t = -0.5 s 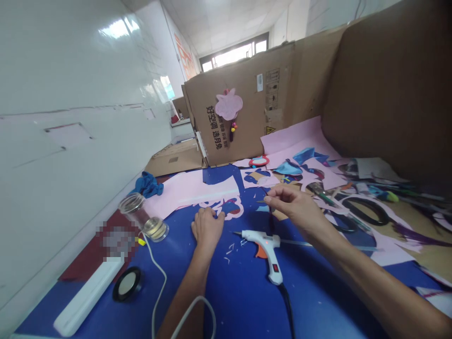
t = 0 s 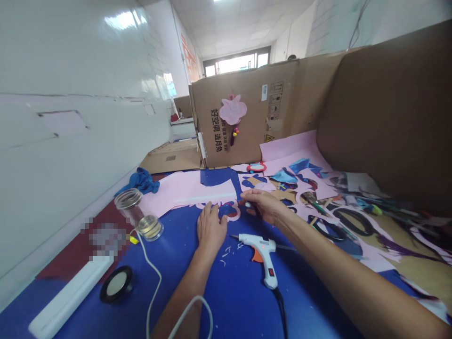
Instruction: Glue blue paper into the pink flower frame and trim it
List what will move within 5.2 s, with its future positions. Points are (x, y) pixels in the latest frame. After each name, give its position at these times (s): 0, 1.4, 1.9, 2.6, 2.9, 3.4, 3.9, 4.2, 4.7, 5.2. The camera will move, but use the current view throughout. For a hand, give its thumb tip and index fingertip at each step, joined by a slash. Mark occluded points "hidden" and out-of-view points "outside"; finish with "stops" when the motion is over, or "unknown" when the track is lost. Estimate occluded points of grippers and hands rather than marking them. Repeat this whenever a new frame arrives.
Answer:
pink flower frame with blue paper: (227, 211) (227, 211) (227, 211) (227, 211) (227, 215) (227, 215) (225, 211) (224, 210) (223, 202) (218, 204)
beaded tassel on a string: (249, 207) (239, 210) (237, 215) (236, 213) (236, 213) (236, 213) (233, 214) (233, 217) (237, 206) (235, 213)
left hand: (223, 217)/(219, 206) (223, 218)/(219, 206) (222, 218)/(220, 207) (232, 217)/(228, 207) (234, 225)/(229, 209) (233, 225)/(227, 217) (225, 218)/(225, 220) (226, 219)/(225, 218) (211, 200)/(210, 205) (219, 204)/(223, 204)
right hand: (240, 196)/(243, 196) (229, 200)/(234, 199) (228, 205)/(232, 203) (226, 202)/(230, 200) (228, 200)/(232, 199) (227, 201)/(232, 199) (222, 203)/(226, 201) (218, 207)/(222, 206) (230, 195)/(233, 194) (228, 199)/(232, 197)

